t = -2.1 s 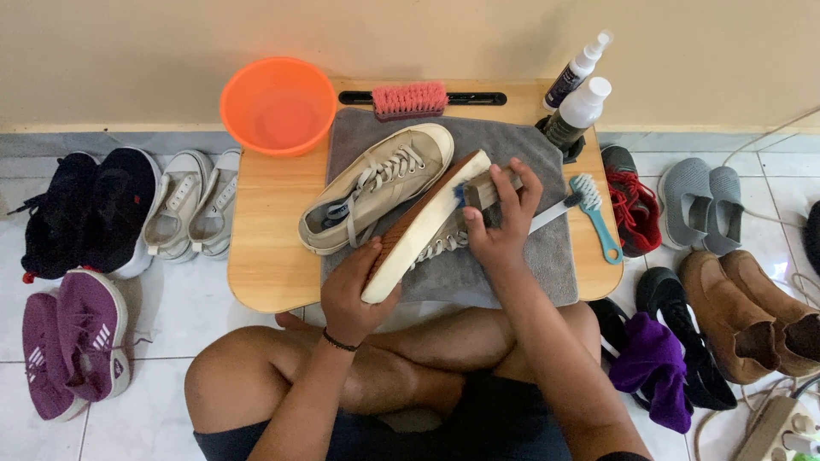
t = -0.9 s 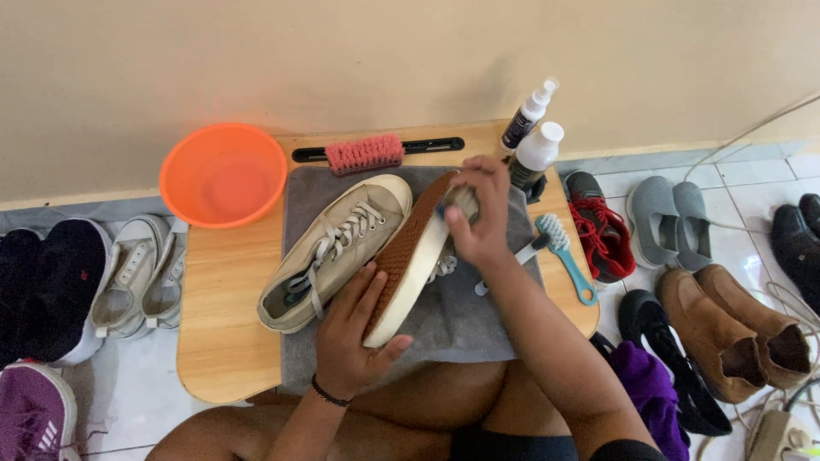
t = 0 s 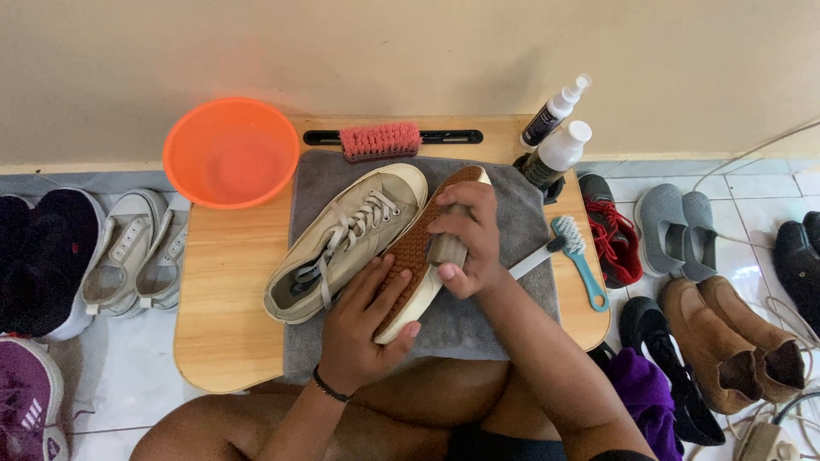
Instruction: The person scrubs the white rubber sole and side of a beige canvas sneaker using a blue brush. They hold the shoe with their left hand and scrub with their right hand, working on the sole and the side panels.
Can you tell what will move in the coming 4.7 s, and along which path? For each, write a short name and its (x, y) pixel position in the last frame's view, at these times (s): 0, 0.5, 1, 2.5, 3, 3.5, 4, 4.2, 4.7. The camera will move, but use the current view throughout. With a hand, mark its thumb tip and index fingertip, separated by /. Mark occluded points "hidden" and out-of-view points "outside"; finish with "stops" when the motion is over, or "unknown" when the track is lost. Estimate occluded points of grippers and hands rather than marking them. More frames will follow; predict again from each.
wooden brush with blue bristles: (448, 237) (482, 195) (432, 288) (502, 175) (492, 189) (491, 189) (478, 206) (492, 188) (485, 195)
right hand: (438, 265)/(429, 229) (455, 192)/(470, 168) (423, 327)/(411, 275) (513, 165)/(508, 148) (481, 185)/(495, 162) (481, 183)/(493, 165) (465, 211)/(476, 180) (486, 184)/(497, 163) (478, 195)/(490, 170)

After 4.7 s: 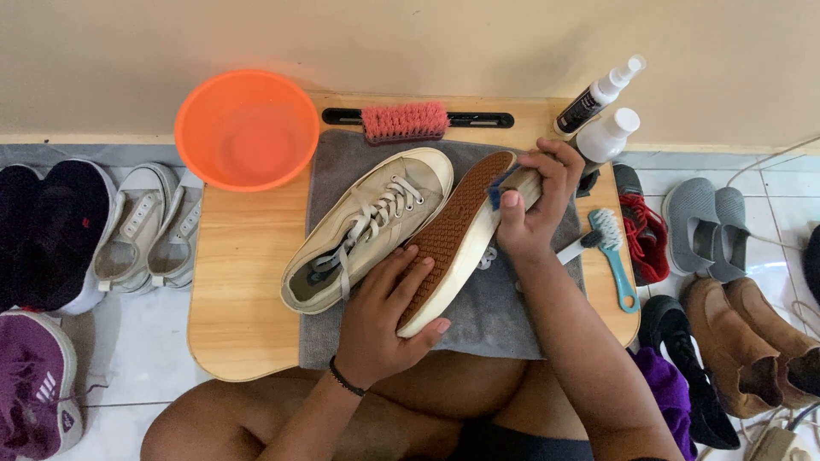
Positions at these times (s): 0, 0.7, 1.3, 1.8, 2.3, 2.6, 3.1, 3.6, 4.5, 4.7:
beige canvas sneaker with brown tread: (457, 242) (456, 242) (455, 243) (455, 243) (450, 242) (435, 239) (434, 233) stops
wooden brush with blue bristles: (516, 187) (514, 188) (501, 213) (510, 204) (490, 205) (484, 214) (479, 225) (491, 211) (451, 248) (481, 218)
left hand: (447, 319)/(430, 260) (446, 318)/(430, 260) (449, 320)/(431, 260) (448, 320)/(432, 260) (433, 307)/(420, 262) (398, 292)/(387, 249) (395, 288)/(377, 257) (408, 297)/(376, 251) (399, 290)/(375, 250) (401, 290)/(378, 246)
right hand: (510, 186)/(523, 160) (516, 199)/(519, 163) (495, 234)/(498, 189) (505, 211)/(512, 178) (480, 219)/(491, 174) (453, 243)/(482, 188) (446, 255)/(477, 206) (455, 239)/(492, 187) (424, 287)/(442, 231) (445, 251)/(475, 195)

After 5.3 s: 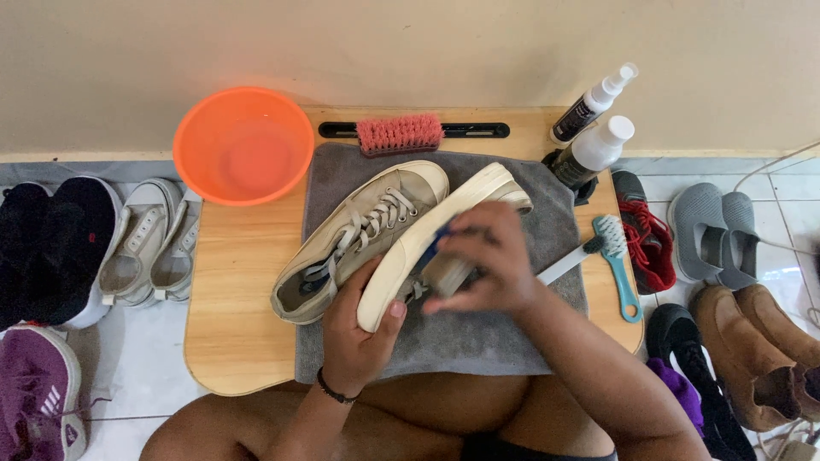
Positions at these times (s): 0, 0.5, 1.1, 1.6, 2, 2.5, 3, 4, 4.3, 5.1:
wooden brush with blue bristles: (450, 265) (441, 272) (446, 271) (447, 269) (465, 247) (475, 239) (469, 246) (464, 254) (470, 248) (453, 295)
right hand: (421, 308)/(440, 245) (412, 323)/(429, 259) (423, 313)/(436, 253) (420, 313)/(436, 257) (433, 285)/(456, 228) (443, 274)/(467, 218) (438, 271)/(460, 226) (433, 286)/(456, 235) (439, 282)/(462, 232) (432, 345)/(438, 273)

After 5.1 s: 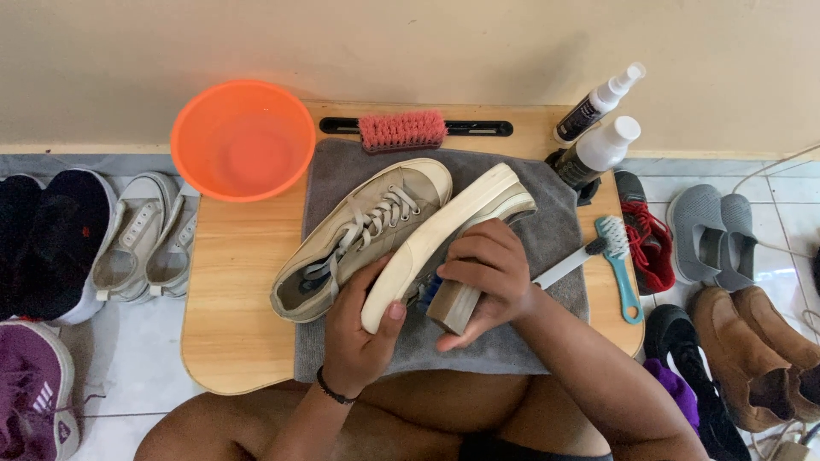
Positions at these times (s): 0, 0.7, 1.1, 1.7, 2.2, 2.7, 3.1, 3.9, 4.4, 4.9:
wooden brush with blue bristles: (455, 295) (472, 248) (471, 244) (505, 220) (504, 221) (451, 282) (450, 282) (532, 198) (464, 267) (432, 317)
right hand: (433, 345)/(440, 272) (432, 272)/(470, 225) (426, 267)/(471, 223) (471, 219)/(510, 193) (471, 230)/(504, 198) (423, 311)/(443, 266) (416, 316)/(447, 262) (495, 203)/(540, 178) (434, 299)/(457, 251) (408, 356)/(419, 296)

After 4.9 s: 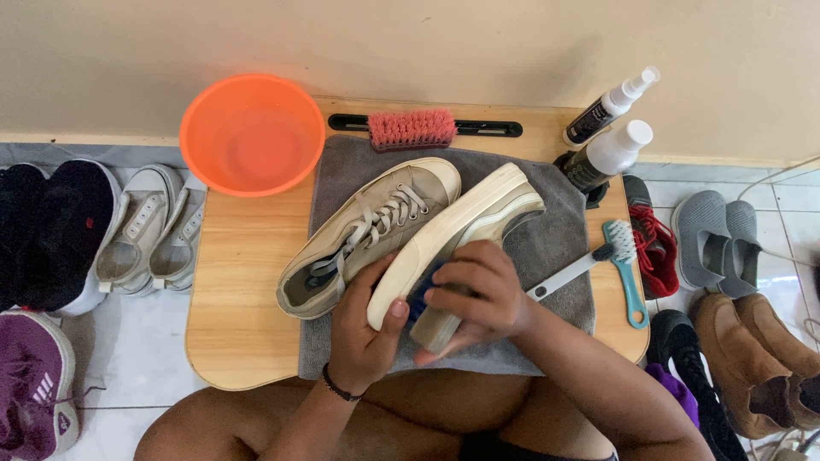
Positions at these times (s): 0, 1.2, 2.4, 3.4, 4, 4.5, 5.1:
wooden brush with blue bristles: (439, 315) (444, 297) (445, 288) (506, 220) (457, 272) (484, 242) (538, 190)
right hand: (414, 353)/(427, 294) (419, 337)/(436, 279) (418, 325)/(438, 272) (467, 232)/(499, 196) (427, 299)/(453, 256) (445, 265)/(476, 226) (500, 193)/(538, 170)

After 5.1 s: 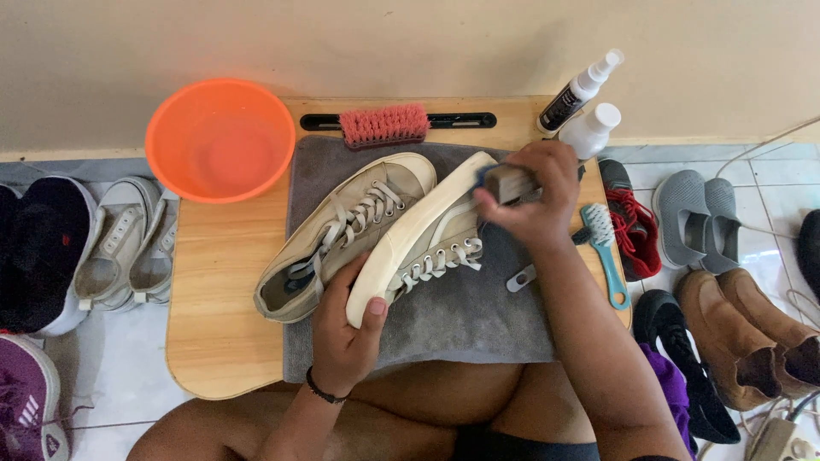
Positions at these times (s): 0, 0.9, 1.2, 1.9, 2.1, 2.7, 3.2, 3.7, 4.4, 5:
beige canvas sneaker with brown tread: (420, 238) (420, 242) (420, 240) (403, 260) (402, 259) (401, 256) (404, 257) (400, 259) (422, 273) (423, 291)
wooden brush with blue bristles: (509, 183) (502, 185) (517, 161) (496, 174) (496, 174) (496, 174) (496, 174) hidden hidden hidden
left hand: (379, 300)/(366, 259) (382, 303)/(370, 258) (378, 301)/(367, 259) (330, 322)/(331, 287) (335, 322)/(332, 288) (338, 322)/(335, 285) (343, 324)/(309, 308) (462, 375)/(446, 310) (425, 311)/(471, 311) (448, 365)/(456, 318)
right hand: (475, 188)/(511, 163) (469, 197)/(510, 162) (488, 167)/(525, 140) (463, 236)/(467, 161) (431, 250)/(446, 173) (433, 233)/(448, 182) (468, 242)/(452, 184) (452, 225)/(466, 191) (460, 242)/(507, 222) (461, 243)/(494, 228)

